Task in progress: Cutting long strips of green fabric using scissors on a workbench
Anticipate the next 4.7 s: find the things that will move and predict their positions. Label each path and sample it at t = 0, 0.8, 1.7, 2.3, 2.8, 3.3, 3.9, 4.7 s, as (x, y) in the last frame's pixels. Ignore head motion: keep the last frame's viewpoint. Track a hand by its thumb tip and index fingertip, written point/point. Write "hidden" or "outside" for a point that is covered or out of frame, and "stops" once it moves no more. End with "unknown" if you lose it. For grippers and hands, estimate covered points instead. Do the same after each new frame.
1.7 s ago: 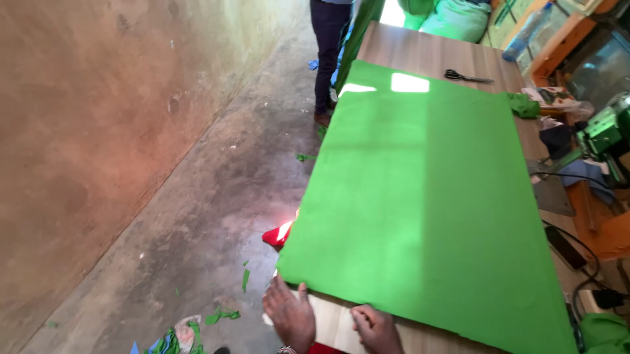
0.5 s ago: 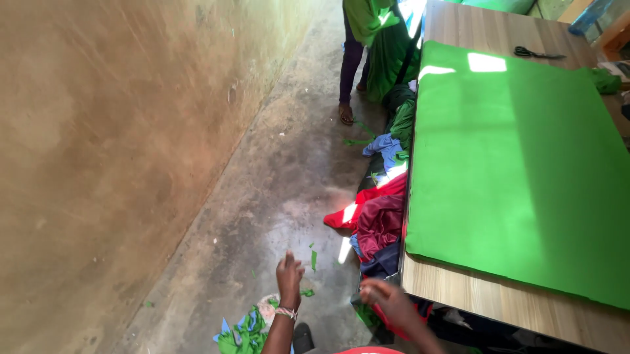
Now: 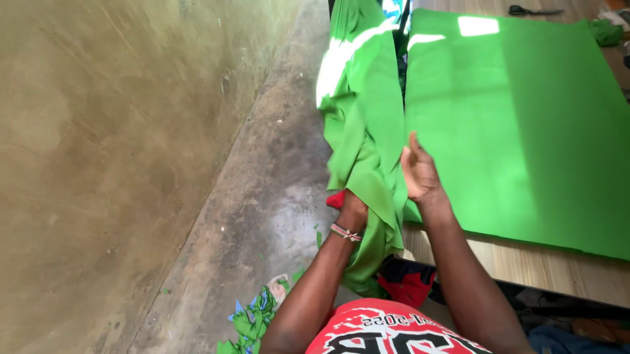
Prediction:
large green fabric sheet: (364, 123) (405, 165) (398, 151) (392, 139) (383, 155) (368, 140) (343, 152) (350, 174)
left hand: (317, 173)/(334, 170) (269, 203)/(273, 197) (346, 135)/(374, 135) (306, 206)/(332, 201) (396, 223)/(404, 215) (320, 154)/(320, 155) (356, 197)/(355, 203) (328, 210)/(331, 209)
right hand: (413, 142)/(407, 140) (514, 207)/(515, 186) (415, 218)/(409, 190) (514, 219)/(515, 230) (387, 191)/(383, 188) (416, 189)/(436, 183) (352, 245)/(351, 242) (376, 261)/(373, 249)

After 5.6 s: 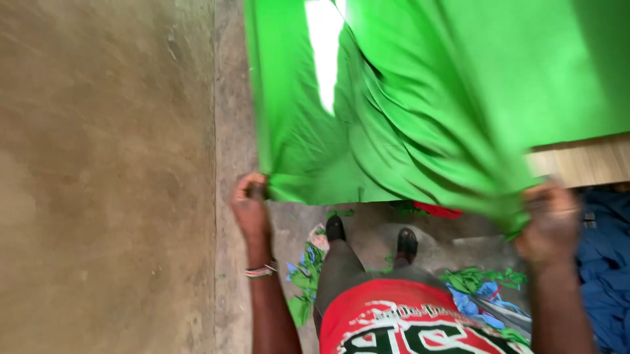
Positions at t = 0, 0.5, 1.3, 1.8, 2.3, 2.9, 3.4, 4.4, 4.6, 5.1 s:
large green fabric sheet: (379, 108) (299, 59) (308, 90) (328, 74) (325, 73) (321, 107) (334, 55) (328, 41) (319, 42) (318, 37)
left hand: (261, 181)/(263, 180) (307, 161)/(306, 173) (345, 177)/(346, 178) (346, 192)/(351, 193) (341, 193)/(349, 193) (336, 187)/(342, 183) (332, 185)/(342, 179) (308, 184)/(318, 184) (308, 192)/(318, 188) (308, 192)/(314, 184)
right hand: (529, 185)/(534, 194) (345, 225)/(355, 231) (358, 217)/(361, 207) (357, 201)/(354, 196) (353, 209)/(357, 204) (345, 203)/(344, 195) (342, 204)/(346, 214) (330, 195)/(332, 197) (325, 199)/(326, 200) (324, 207)/(330, 210)

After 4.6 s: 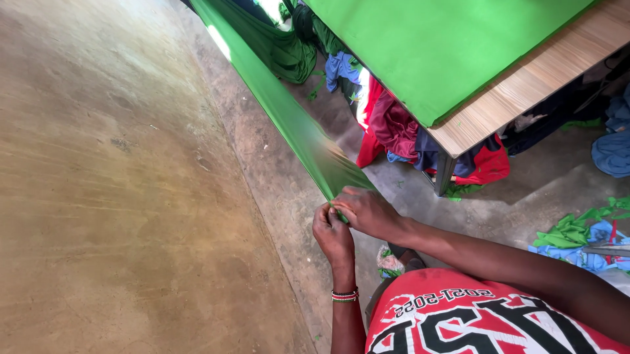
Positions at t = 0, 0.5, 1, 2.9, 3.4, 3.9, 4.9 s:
large green fabric sheet: (276, 103) (273, 101) (275, 96) (291, 82) (357, 27) outside outside
left hand: (328, 211)/(335, 205) (328, 211)/(331, 203) (334, 196)/(341, 202) unknown
right hand: (337, 208)/(339, 209) (339, 214)/(346, 214) (344, 215)/(345, 221) (467, 78)/(471, 76) outside outside outside

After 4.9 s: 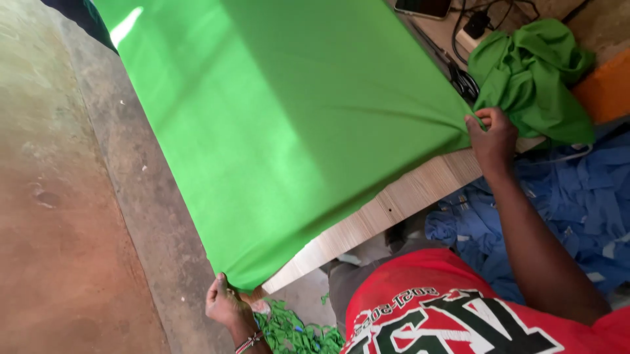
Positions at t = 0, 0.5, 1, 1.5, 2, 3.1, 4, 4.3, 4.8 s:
large green fabric sheet: (281, 113) (299, 130) (309, 119) (310, 119) (274, 121) (316, 164) (340, 179) (343, 177) (357, 167)
large black-handled scissors: (448, 67) (448, 67) (448, 67) (448, 67) (448, 67) (480, 50) (600, 41) (568, 60) (554, 75)
left hand: (221, 273)/(218, 274) (215, 274)/(213, 276) (225, 274)/(226, 274) (229, 274)/(228, 274) (229, 281)/(229, 281) (468, 161)/(465, 160) (482, 124)/(482, 147) stops
right hand: (469, 114)/(479, 113) (476, 116)/(486, 115) (477, 114)/(487, 114) (479, 120)/(488, 114) (504, 151)/(504, 152) (497, 60)/(501, 64) outside (622, 57)/outside (604, 75)/(603, 62)

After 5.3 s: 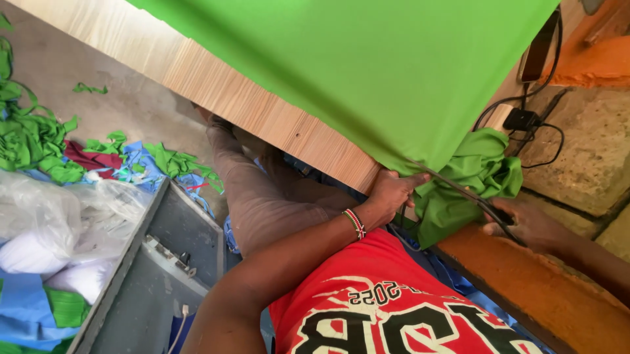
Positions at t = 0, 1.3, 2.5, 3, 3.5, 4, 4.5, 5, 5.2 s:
large green fabric sheet: (364, 59) (395, 50) (403, 20) outside outside outside outside outside outside
large black-handled scissors: (471, 196) (447, 182) (417, 161) (396, 140) (379, 132) (358, 121) (336, 93) (308, 67) (300, 68)
narrow green fabric strip: hidden hidden hidden hidden hidden hidden (367, 105) (369, 92) (363, 88)
left hand: (429, 176)/(404, 187) (432, 176)/(425, 177) (440, 177)/(423, 177) (451, 167)/(435, 172) (449, 171)/(436, 178) (453, 171)/(441, 177) (451, 173)/(442, 177) (455, 175)/(448, 177) (458, 175)/(451, 177)
right hand: (483, 230)/(494, 225) (465, 216)/(483, 215) (431, 192)/(443, 192) (414, 180)/(426, 178) (394, 164)/(411, 171) (373, 154)/(392, 159) (352, 128)/(374, 135) (328, 106)/(356, 115) (323, 105)/(354, 115)

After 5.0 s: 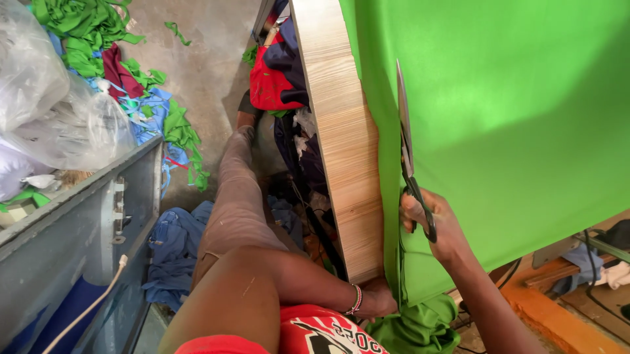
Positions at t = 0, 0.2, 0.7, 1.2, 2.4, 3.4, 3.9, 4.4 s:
large green fabric sheet: (507, 123) (504, 116) (509, 107) (517, 100) (513, 85) (493, 107) stops
large black-handled scissors: (408, 165) (403, 162) (405, 134) (408, 93) (392, 14) (437, 138) (474, 240) (452, 247)
narrow green fabric strip: (390, 202) (388, 196) (390, 186) (395, 166) (394, 135) (361, 153) (356, 119) (272, 75)
left hand: (413, 306)/(403, 304) (415, 308)/(406, 305) (419, 308)/(411, 305) (419, 313)/(412, 309) (417, 321)/(411, 314) (397, 323)/(394, 314) (354, 206)/(350, 203) (166, 135)/(161, 111)
right hand: (400, 197)/(408, 215) (397, 193)/(408, 215) (403, 165)/(408, 190) (406, 128)/(405, 156) (397, 46)/(396, 88) (410, 175)/(415, 201) (439, 261)/(430, 276) (421, 269)/(419, 272)

